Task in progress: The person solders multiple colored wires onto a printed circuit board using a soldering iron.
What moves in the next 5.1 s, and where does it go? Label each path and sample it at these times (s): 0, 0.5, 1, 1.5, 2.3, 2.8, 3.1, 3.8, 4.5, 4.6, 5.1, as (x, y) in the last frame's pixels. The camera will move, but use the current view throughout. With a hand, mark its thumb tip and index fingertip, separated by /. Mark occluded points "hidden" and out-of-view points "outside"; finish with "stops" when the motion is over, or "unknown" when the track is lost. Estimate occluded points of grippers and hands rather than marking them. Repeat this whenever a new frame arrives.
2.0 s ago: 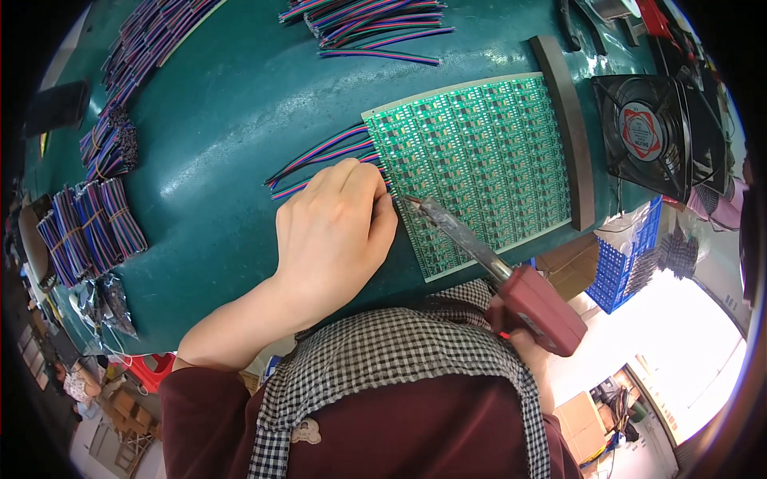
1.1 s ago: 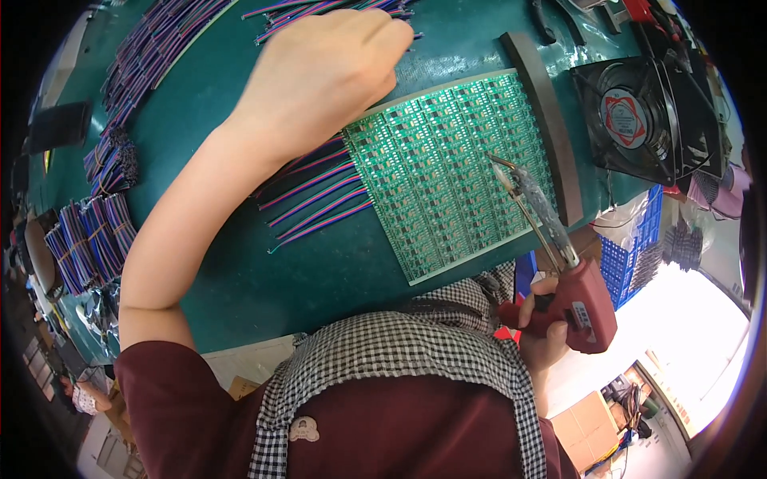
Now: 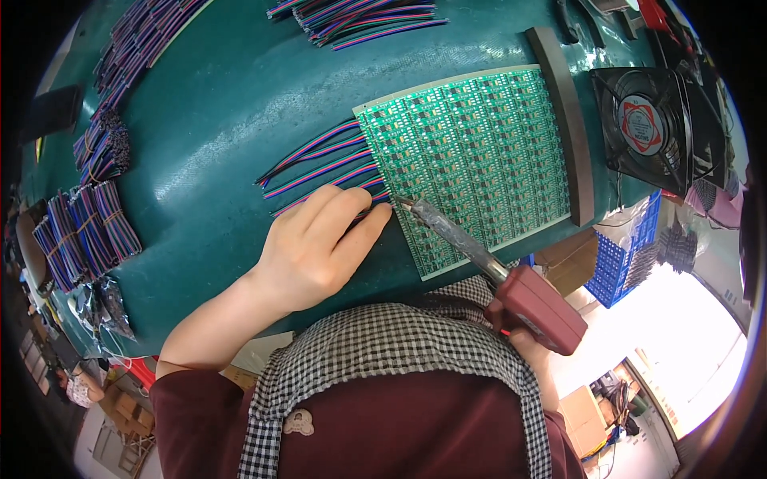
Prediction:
red soldering gun: (507, 277) (509, 280) (506, 280) (503, 280) (501, 281) (507, 279) (533, 285) (701, 300) (549, 289) (527, 285) (514, 288)
multicolored ribbon wire: (389, 31) (389, 31) (389, 31) (389, 31) (389, 31) (389, 31) (389, 31) (397, 125) (401, 209) (401, 220) (384, 212)
right hand: (492, 339)/(507, 279) (486, 340)/(505, 283) (492, 340)/(509, 279) (482, 333)/(502, 280) (488, 338)/(507, 281) (503, 341)/(511, 278) (521, 346)/(520, 279) (691, 310)/(688, 288) (534, 352)/(525, 293) (511, 345)/(517, 286) (501, 351)/(508, 283)

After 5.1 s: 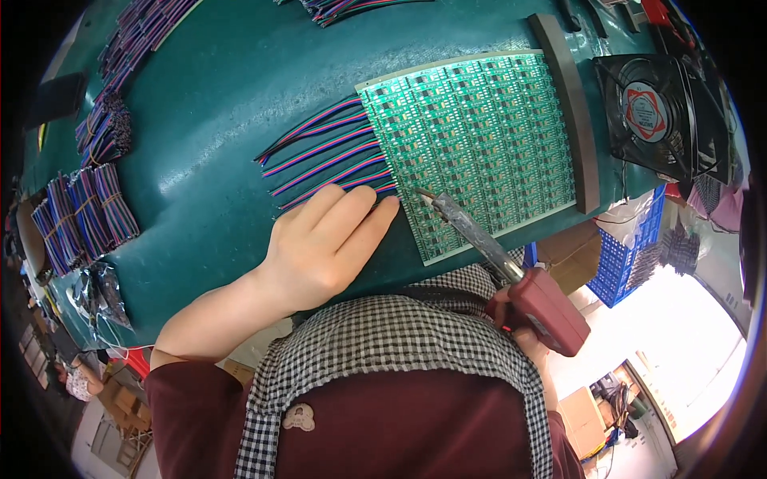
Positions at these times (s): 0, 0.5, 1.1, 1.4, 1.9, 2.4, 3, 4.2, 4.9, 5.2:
red soldering gun: (519, 278) (506, 274) (509, 278) (504, 277) (503, 276) (503, 276) (528, 278) (581, 270) stops
multicolored ribbon wire: (386, 195) (387, 194) (387, 193) (387, 194) (387, 194) (386, 194) (385, 196) (343, 223) stops
multicolored ribbon wire: hidden hidden hidden hidden hidden hidden hidden outside (394, 29) (348, 93)
left hand: (355, 229)/(384, 201) (357, 231)/(386, 198) (361, 234)/(386, 198) (361, 235)/(387, 198) (362, 234)/(386, 199) (362, 232)/(385, 197) (364, 224)/(382, 199) outside (380, 29)/(394, 20) (337, 96)/(342, 81)
right hand: (506, 343)/(512, 274) (490, 330)/(507, 275) (492, 337)/(506, 284) (494, 335)/(508, 279) (491, 338)/(509, 278) (491, 336)/(510, 278) (515, 343)/(512, 279) (570, 337)/(562, 271) stops

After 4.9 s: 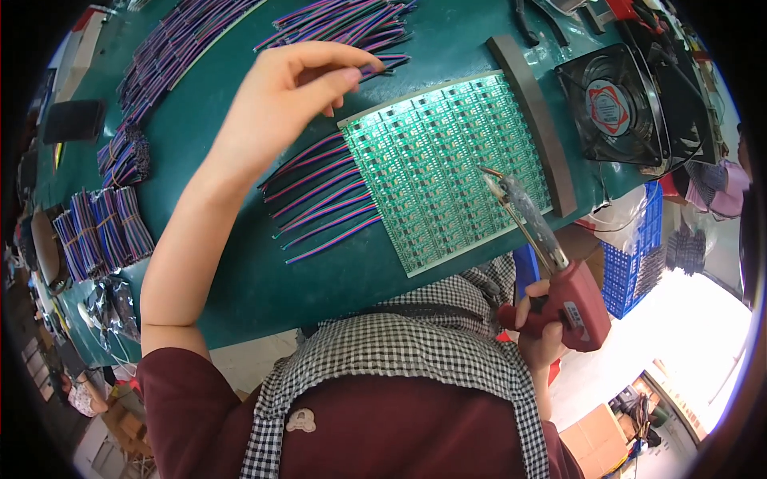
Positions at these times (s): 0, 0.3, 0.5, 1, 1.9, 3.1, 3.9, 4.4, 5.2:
red soldering gun: (562, 268) (563, 268) (558, 275) (506, 293) (494, 287) (521, 280) (507, 289) (500, 291) (497, 292)
multicolored ribbon wire: (366, 72) (333, 129) (343, 175) (369, 289) (376, 293) (364, 249) (374, 233) (380, 224) (380, 222)
left hand: (353, 74)/(366, 64) (324, 132)/(328, 120) (326, 158)/(331, 140) (353, 249)/(371, 225) (359, 240)/(363, 229) (354, 251)/(354, 232) (357, 251)/(371, 229) (358, 261)/(376, 228) (359, 259)/(375, 227)
right hand: (557, 335)/(547, 273) (556, 336)/(544, 273) (551, 344)/(536, 279) (504, 355)/(502, 288) (488, 350)/(501, 286) (520, 351)/(513, 277) (507, 350)/(502, 285) (499, 354)/(504, 284) (492, 351)/(506, 289)

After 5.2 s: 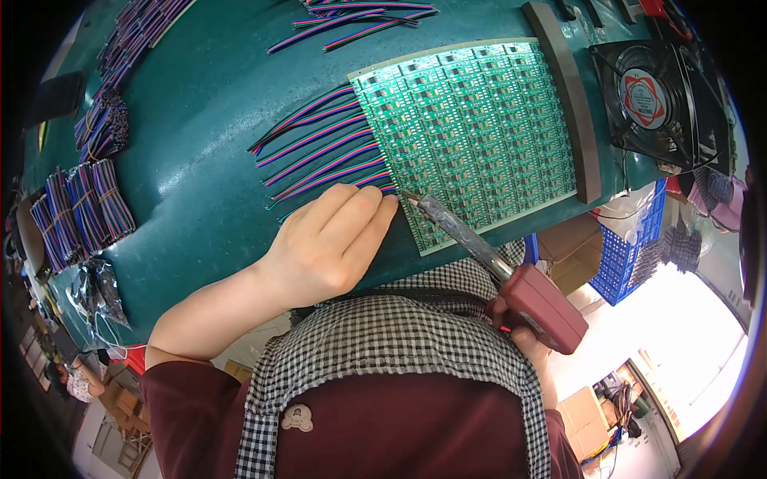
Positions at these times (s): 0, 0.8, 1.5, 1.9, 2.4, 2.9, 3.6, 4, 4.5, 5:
red soldering gun: (509, 274) (510, 275) (507, 277) (506, 277) (503, 275) (523, 281) (691, 310) (532, 274) (521, 270) (557, 269)
left hand: (364, 234)/(385, 198) (363, 232)/(386, 199) (364, 229)/(388, 203) (369, 223)/(385, 202) (374, 218)/(381, 205) (369, 223)/(381, 205) (360, 230)/(381, 203) (365, 236)/(390, 205) stops
right hand: (501, 338)/(517, 272) (497, 339)/(515, 278) (497, 337)/(513, 279) (495, 339)/(512, 282) (493, 337)/(512, 273) (508, 344)/(521, 279) (670, 319)/(669, 280) (529, 345)/(528, 271) (521, 336)/(519, 277) (548, 343)/(542, 266)

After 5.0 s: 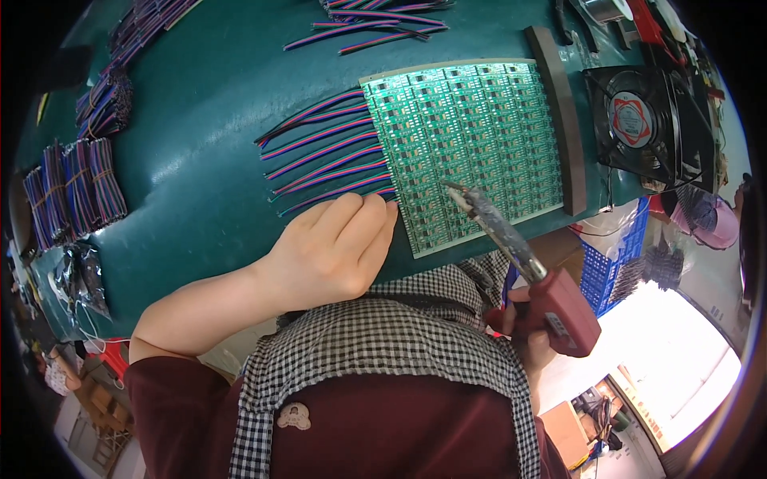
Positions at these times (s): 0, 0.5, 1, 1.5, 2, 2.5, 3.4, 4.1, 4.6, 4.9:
red soldering gun: (542, 277) (576, 281) (559, 286) (514, 287) (504, 284) (514, 286) (501, 286) (508, 288) (503, 289) (540, 284)
multicolored ribbon wire: hidden (431, 27) (405, 206) (395, 216) stops
left hand: (363, 237)/(387, 206) (409, 33)/(426, 15) (391, 202)/(388, 193) (375, 216)/(371, 215) (375, 217)/(368, 217) (375, 214)/(370, 217) (378, 215)/(371, 217) stops
right hand: (534, 346)/(527, 275) (570, 343)/(544, 286) (553, 350)/(540, 284) (510, 347)/(505, 286) (496, 343)/(503, 287) (500, 350)/(506, 285) (493, 346)/(503, 291) (487, 345)/(501, 295) (495, 345)/(503, 290) (536, 348)/(518, 289)

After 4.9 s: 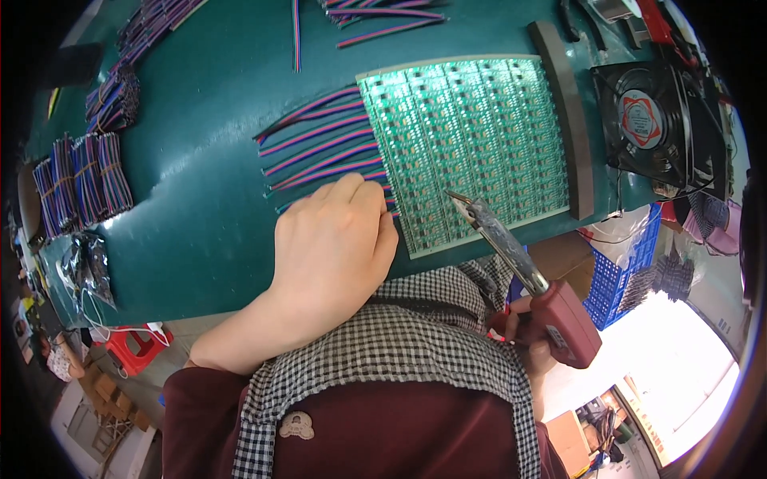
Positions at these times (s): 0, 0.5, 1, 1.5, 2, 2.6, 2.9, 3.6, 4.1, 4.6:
red soldering gun: (544, 290) (571, 280) (574, 287) (516, 295) (503, 295) stops
multicolored ribbon wire: (389, 30) (437, 20) (417, 123) (396, 225) stops
left hand: (381, 213)/(371, 215) (426, 31)/(415, 17) (394, 99)/(388, 96) (381, 224)/(373, 226) unknown
right hand: (536, 357)/(522, 295) (560, 345)/(551, 283) (559, 351)/(548, 287) (509, 357)/(511, 293) (496, 352)/(507, 296) (491, 355)/(508, 299) (497, 355)/(507, 299) stops

